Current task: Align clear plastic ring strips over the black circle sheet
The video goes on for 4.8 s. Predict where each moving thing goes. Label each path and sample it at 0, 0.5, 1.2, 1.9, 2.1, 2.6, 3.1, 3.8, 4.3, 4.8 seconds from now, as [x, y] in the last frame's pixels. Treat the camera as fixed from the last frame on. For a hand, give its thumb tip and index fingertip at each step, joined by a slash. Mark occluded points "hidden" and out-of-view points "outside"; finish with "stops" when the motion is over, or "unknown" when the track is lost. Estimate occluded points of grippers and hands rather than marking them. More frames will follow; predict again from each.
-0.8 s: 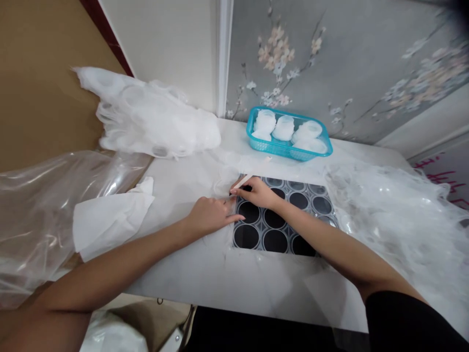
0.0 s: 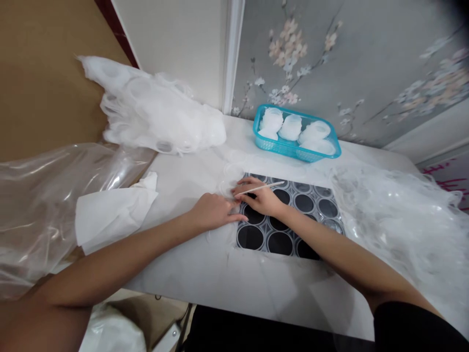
white craft knife: [259, 188] [259, 188] [285, 184] [283, 190] [282, 192] [271, 177] [310, 196] [310, 200] [421, 181] [341, 207]
left hand: [246, 220]/[235, 205] [246, 220]/[234, 207] [247, 216]/[243, 196] [248, 225]/[243, 203] [248, 225]/[244, 202] [247, 233]/[241, 204] [271, 228]/[263, 200] [276, 228]/[270, 206] [280, 228]/[267, 208] [308, 231]/[290, 212]
right hand: [238, 196]/[233, 197] [239, 197]/[234, 198] [258, 191]/[256, 192] [256, 196]/[253, 198] [256, 196]/[252, 198] [270, 177]/[263, 177] [285, 200]/[281, 200] [284, 203]/[279, 204] [363, 171]/[352, 171] [311, 205]/[304, 206]

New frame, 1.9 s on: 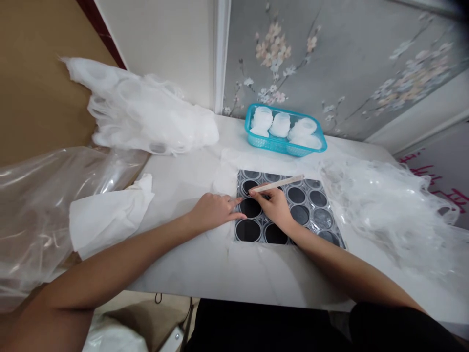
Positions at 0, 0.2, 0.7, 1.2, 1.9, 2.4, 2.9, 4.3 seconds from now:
white craft knife: [276, 184] [275, 185] [265, 173] [301, 188] [301, 192] [395, 168] [329, 196] [353, 192]
left hand: [245, 219]/[239, 199] [245, 219]/[240, 199] [244, 227]/[237, 200] [267, 220]/[258, 195] [272, 220]/[264, 200] [276, 220]/[262, 203] [301, 221]/[283, 205] [297, 205]/[291, 196]
right hand: [251, 191]/[248, 194] [251, 191]/[248, 193] [263, 172]/[256, 173] [279, 193]/[274, 194] [278, 196]/[273, 198] [346, 162]/[336, 162] [302, 197]/[296, 198] [342, 196]/[330, 202]

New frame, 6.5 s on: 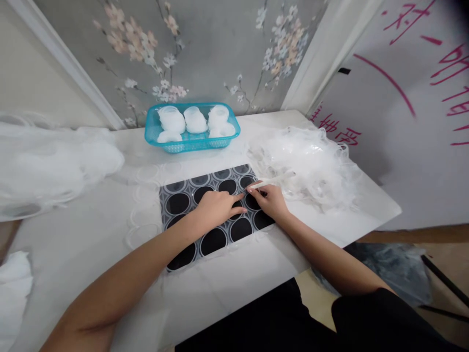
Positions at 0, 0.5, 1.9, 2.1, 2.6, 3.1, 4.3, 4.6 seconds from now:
white craft knife: [259, 184] [280, 140] [246, 155] [276, 173] hidden hidden [373, 294] hidden
bunch of translucent plastic rings: hidden hidden hidden [217, 152] [238, 159] [253, 177] hidden hidden
left hand: [246, 210]/[242, 195] [247, 213]/[241, 195] [214, 145]/[213, 219] [189, 132]/[226, 163] [226, 211]/[222, 231] [226, 230]/[202, 267] unknown
right hand: [249, 188]/[248, 197] [272, 148]/[265, 152] [217, 211]/[207, 217] unknown

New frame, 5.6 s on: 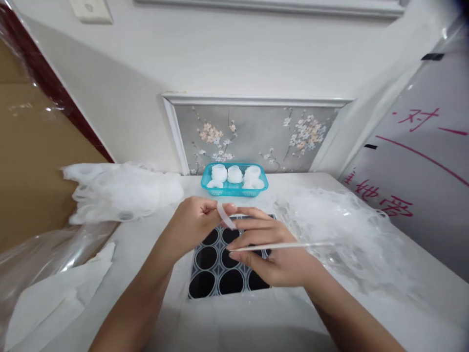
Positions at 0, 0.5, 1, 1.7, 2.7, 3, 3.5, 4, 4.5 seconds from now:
white craft knife: [282, 245] [300, 233] [299, 237] [300, 238] [301, 234] [297, 244] [304, 293] outside [351, 171]
clear plastic sheet of ring cutouts: [224, 259] [224, 259] [224, 259] [224, 259] [224, 259] [224, 259] [237, 252] [233, 175] [239, 230]
bunch of translucent plastic rings: [226, 216] [213, 178] [216, 182] [209, 169] [216, 182] stops
left hand: [233, 206]/[227, 224] [221, 182]/[209, 178] [222, 185]/[211, 178] [216, 176]/[208, 166] [214, 184]/[213, 183] [217, 182]/[213, 180] [162, 317]/[150, 320] [114, 168]/[96, 175] [169, 192]/[160, 186]
right hand: [238, 253]/[232, 255] [273, 243]/[269, 241] [271, 245]/[268, 244] [273, 244]/[270, 244] [274, 242]/[270, 242] [281, 263]/[276, 266] [317, 340]/[315, 338] [366, 174]/[361, 173] [308, 177]/[306, 179]

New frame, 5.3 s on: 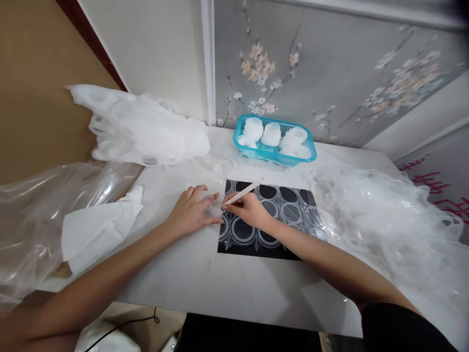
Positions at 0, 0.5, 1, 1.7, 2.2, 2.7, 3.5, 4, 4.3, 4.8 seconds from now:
white craft knife: [240, 195] [240, 198] [243, 208] [292, 188] [285, 161] [273, 204] [271, 212] [331, 184] [298, 218] [300, 220]
left hand: [222, 222]/[219, 195] [223, 228]/[216, 196] [224, 231]/[216, 196] [223, 231]/[217, 187] [216, 203]/[220, 190] [241, 225]/[238, 193] [239, 228]/[236, 196] [238, 231]/[238, 197] [262, 227]/[252, 192] [269, 232]/[260, 196]
right hand: [224, 207]/[223, 207] [222, 210]/[221, 211] [224, 213]/[221, 214] [259, 189]/[256, 190] [254, 162]/[252, 163] [245, 212]/[244, 211] [246, 216]/[244, 217] [293, 175]/[288, 174] [274, 220]/[271, 219] [274, 220]/[270, 219]

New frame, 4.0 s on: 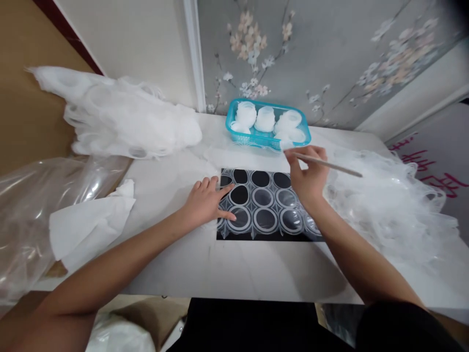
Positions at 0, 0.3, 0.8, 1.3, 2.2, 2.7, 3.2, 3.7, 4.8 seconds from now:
white craft knife: [325, 163] [293, 200] [295, 202] [290, 181] [309, 211] [353, 194] [333, 212] [405, 175] [431, 204]
left hand: [235, 218]/[233, 185] [258, 212]/[247, 178] [265, 216]/[255, 182] [266, 216]/[255, 181] [292, 216]/[278, 181] [303, 214]/[290, 178] [313, 216]/[300, 181] [314, 221]/[309, 186] [296, 230]/[313, 230]
right hand: [288, 157]/[282, 157] [270, 204]/[266, 203] [270, 204]/[266, 204] [284, 178]/[276, 178] [292, 209]/[287, 208] [330, 187]/[323, 187] [312, 207]/[306, 206] [379, 176]/[372, 178] [395, 194]/[382, 189]

